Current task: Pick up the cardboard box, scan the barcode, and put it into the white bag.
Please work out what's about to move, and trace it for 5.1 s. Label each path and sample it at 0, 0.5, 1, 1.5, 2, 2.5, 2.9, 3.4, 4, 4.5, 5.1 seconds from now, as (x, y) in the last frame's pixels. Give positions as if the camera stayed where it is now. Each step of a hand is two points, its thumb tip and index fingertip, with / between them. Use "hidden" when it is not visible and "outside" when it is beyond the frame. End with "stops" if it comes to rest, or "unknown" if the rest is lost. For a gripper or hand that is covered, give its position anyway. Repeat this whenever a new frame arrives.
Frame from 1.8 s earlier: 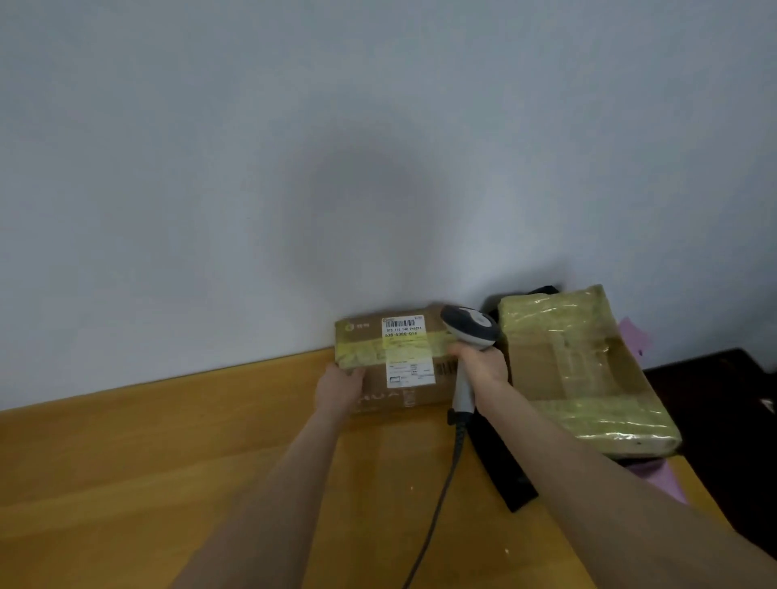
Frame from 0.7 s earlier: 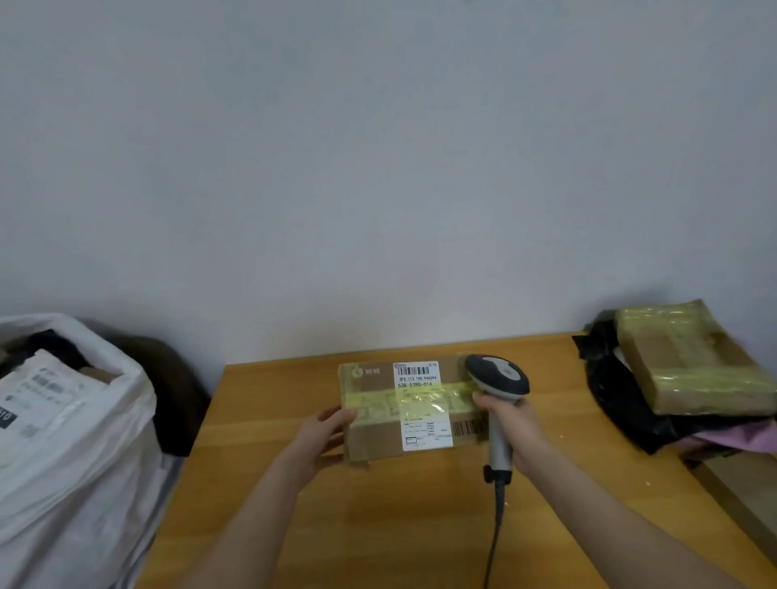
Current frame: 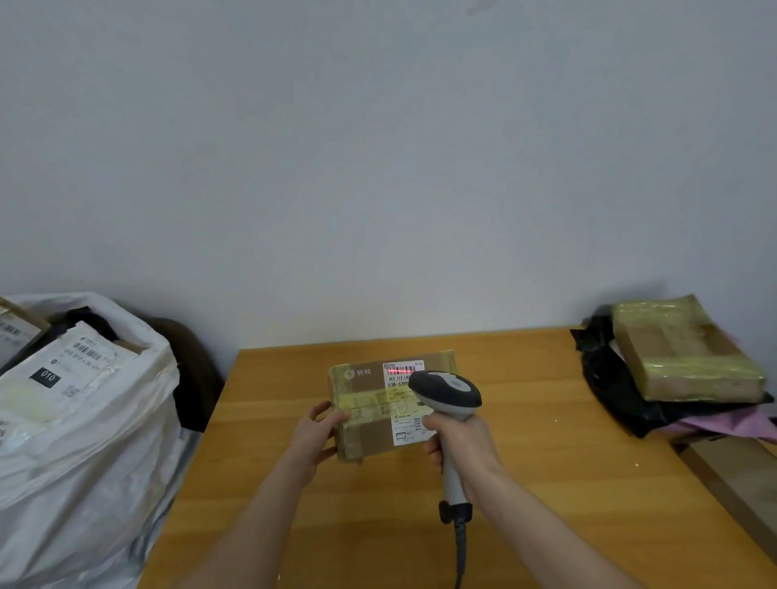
gray and black barcode scanner: (450, 425) (449, 409) (302, 348) outside outside outside outside outside outside outside (126, 347)
cardboard box with yellow tape stripe: (392, 404) (386, 397) (208, 360) outside outside outside outside outside outside outside outside
tape-wrapped parcel with 010 label: (17, 330) (17, 330) (17, 330) (17, 330) (17, 330) outside (7, 354) (1, 364) outside outside outside
left hand: (349, 418)/(334, 406) (339, 407)/(330, 406) (153, 380)/(158, 403) outside outside outside outside outside outside outside (23, 293)/(3, 276)
right hand: (424, 426)/(423, 429) (422, 408)/(423, 409) (270, 354)/(274, 357) outside outside outside outside outside outside outside (105, 324)/(112, 337)

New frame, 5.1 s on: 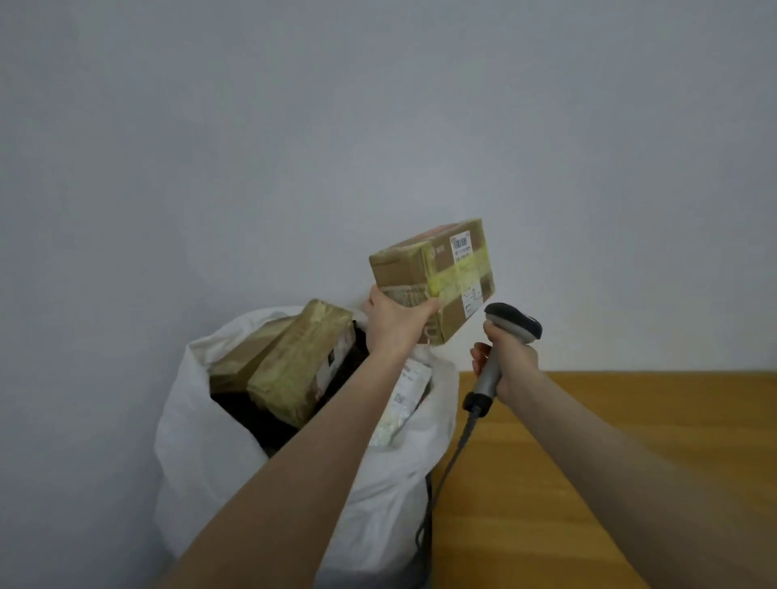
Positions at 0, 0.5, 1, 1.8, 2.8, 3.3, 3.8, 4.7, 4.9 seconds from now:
gray and black barcode scanner: (499, 351) (597, 434) (566, 410) (330, 307) (303, 315) (283, 374) (364, 357) (432, 321) (418, 307)
cardboard box with yellow tape stripe: (435, 278) (520, 414) (499, 469) hidden hidden hidden (497, 463) stops
large white woven bag: (310, 455) (310, 455) (310, 455) (317, 438) (306, 436) (325, 452) (328, 478) (311, 418) (304, 396)
tape-wrapped parcel with 010 label: (303, 362) (303, 362) (303, 362) (291, 368) (272, 374) (266, 360) (276, 359) (268, 347) (268, 347)
left hand: (442, 296)/(387, 283) (535, 418)/(496, 430) (491, 428)/(484, 430) (223, 318)/(217, 324) (205, 369)/(175, 389) (217, 408)/(182, 434) (276, 379)/(256, 357) (339, 334)/(337, 341) (305, 276)/(301, 274)
right hand: (479, 329)/(481, 341) (570, 409)/(571, 426) (544, 389)/(545, 404) (302, 323)/(320, 311) (285, 321)/(290, 324) (251, 387)/(260, 377) (331, 359)/(347, 361) (410, 324)/(421, 324) (401, 312)/(409, 308)

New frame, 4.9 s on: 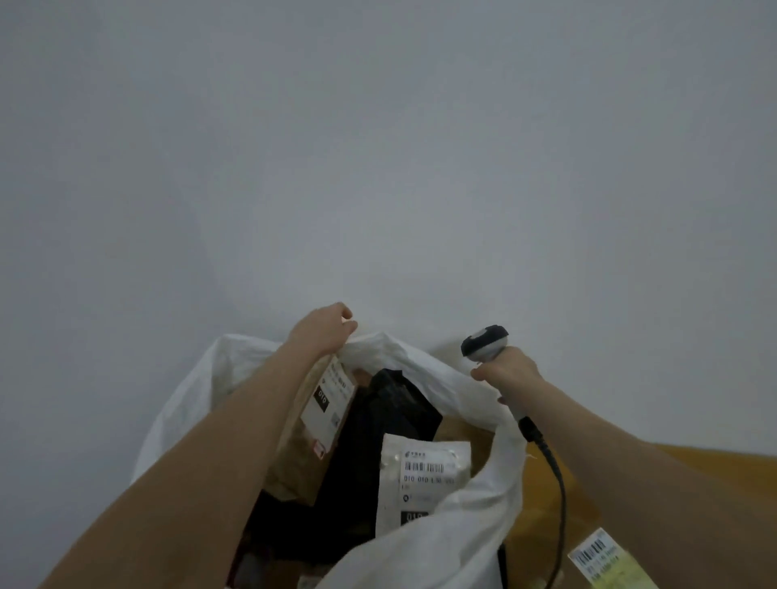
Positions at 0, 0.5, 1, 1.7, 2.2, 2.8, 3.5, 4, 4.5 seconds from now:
gray and black barcode scanner: (500, 369) (470, 330) (461, 330) (505, 395) (532, 389) (536, 368) (708, 550) outside (769, 398)
cardboard box with yellow tape stripe: (601, 566) (601, 566) (601, 566) (601, 566) (601, 566) (601, 566) (601, 566) (614, 578) (650, 368)
large white woven bag: (346, 486) (349, 441) (335, 450) (329, 452) (348, 527) (368, 544) (330, 519) stops
left hand: (353, 320)/(347, 315) (364, 337)/(359, 339) (397, 356)/(396, 346) (372, 291)/(383, 280) (457, 388)/(434, 392) (459, 493)/(446, 506) (617, 542)/(610, 541) (580, 556)/(564, 555) (673, 407)/(599, 361)
right hand: (477, 375)/(487, 367) (460, 343)/(460, 337) (449, 344)/(453, 335) (476, 404)/(484, 396) (489, 388)/(507, 390) (512, 390)/(520, 384) (677, 546)/(683, 545) outside (723, 407)/(725, 390)

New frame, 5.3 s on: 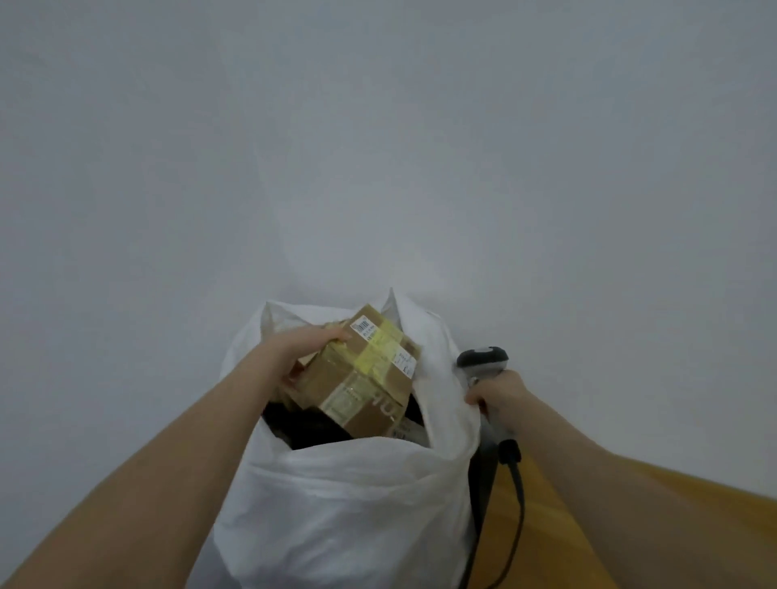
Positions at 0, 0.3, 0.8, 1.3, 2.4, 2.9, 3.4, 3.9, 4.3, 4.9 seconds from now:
gray and black barcode scanner: (490, 389) (509, 327) (535, 361) (534, 518) hidden hidden hidden hidden hidden outside
cardboard box with yellow tape stripe: (363, 372) (412, 354) (417, 369) (408, 360) stops
left hand: (351, 335)/(335, 351) (400, 362)/(386, 348) (406, 375)/(408, 357) (476, 342)/(484, 328) unknown
right hand: (469, 403)/(473, 394) (483, 337)/(490, 328) (510, 365)/(516, 360) (504, 476)/(498, 497) unknown

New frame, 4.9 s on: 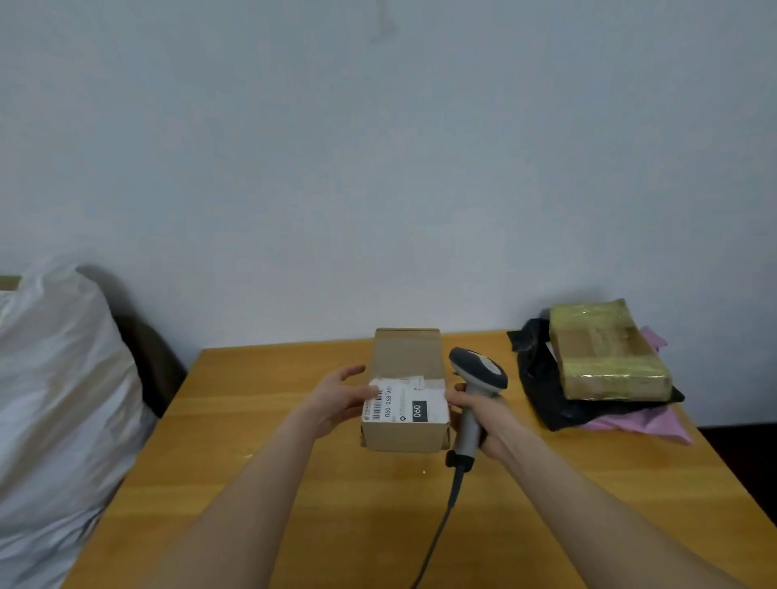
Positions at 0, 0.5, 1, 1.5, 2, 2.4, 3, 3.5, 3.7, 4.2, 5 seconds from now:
gray and black barcode scanner: (474, 398) (452, 397) (411, 447) (391, 451) (423, 434) (438, 446) (399, 439) (398, 448) (397, 447) (381, 447) (33, 341)
flat brown cardboard box with 060 label: (407, 389) (376, 397) (374, 454) (372, 451) (382, 464) (386, 455) (368, 419) (367, 419) (366, 418) (351, 418) (3, 333)
left hand: (379, 396)/(368, 372) (352, 417)/(345, 395) (335, 438)/(340, 411) (334, 470)/(327, 476) (353, 481)/(342, 486) (358, 475)/(343, 468) (332, 451)/(323, 448) (330, 450)/(320, 444) (328, 449)/(318, 443) (313, 452)/(303, 448) outside
right hand: (441, 398)/(449, 394) (426, 401)/(431, 395) (386, 452)/(399, 440) (371, 461)/(379, 449) (406, 441)/(414, 438) (417, 450)/(429, 444) (375, 449)/(377, 448) (372, 460)/(373, 464) (371, 458)/(370, 463) (357, 462)/(357, 466) (6, 347)/outside

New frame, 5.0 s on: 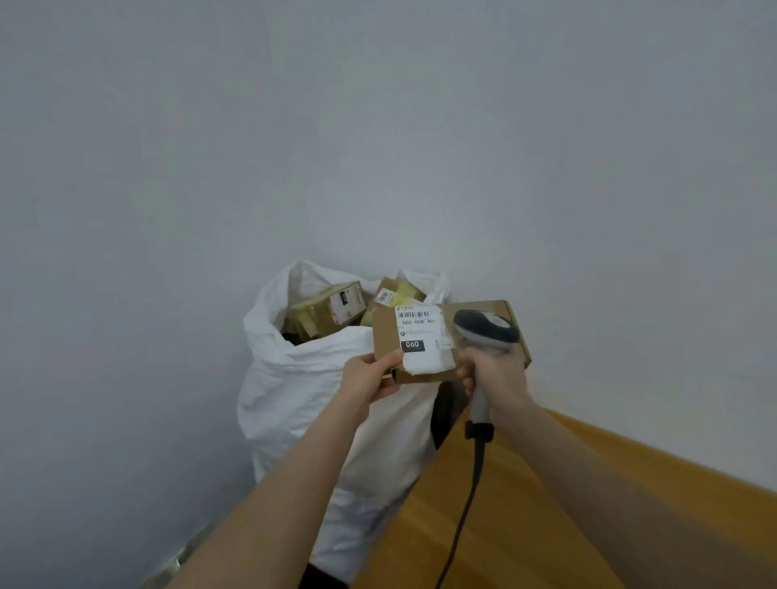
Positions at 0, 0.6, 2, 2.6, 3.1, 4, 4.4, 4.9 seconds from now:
gray and black barcode scanner: (483, 362) (421, 303) outside hidden outside outside outside outside
flat brown cardboard box with 060 label: (447, 341) (319, 276) (370, 308) hidden hidden hidden hidden hidden
left hand: (401, 353)/(397, 358) (306, 290)/(292, 289) (647, 492)/(636, 456) outside outside outside outside outside
right hand: (460, 358)/(461, 360) (407, 302)/(404, 304) outside unknown

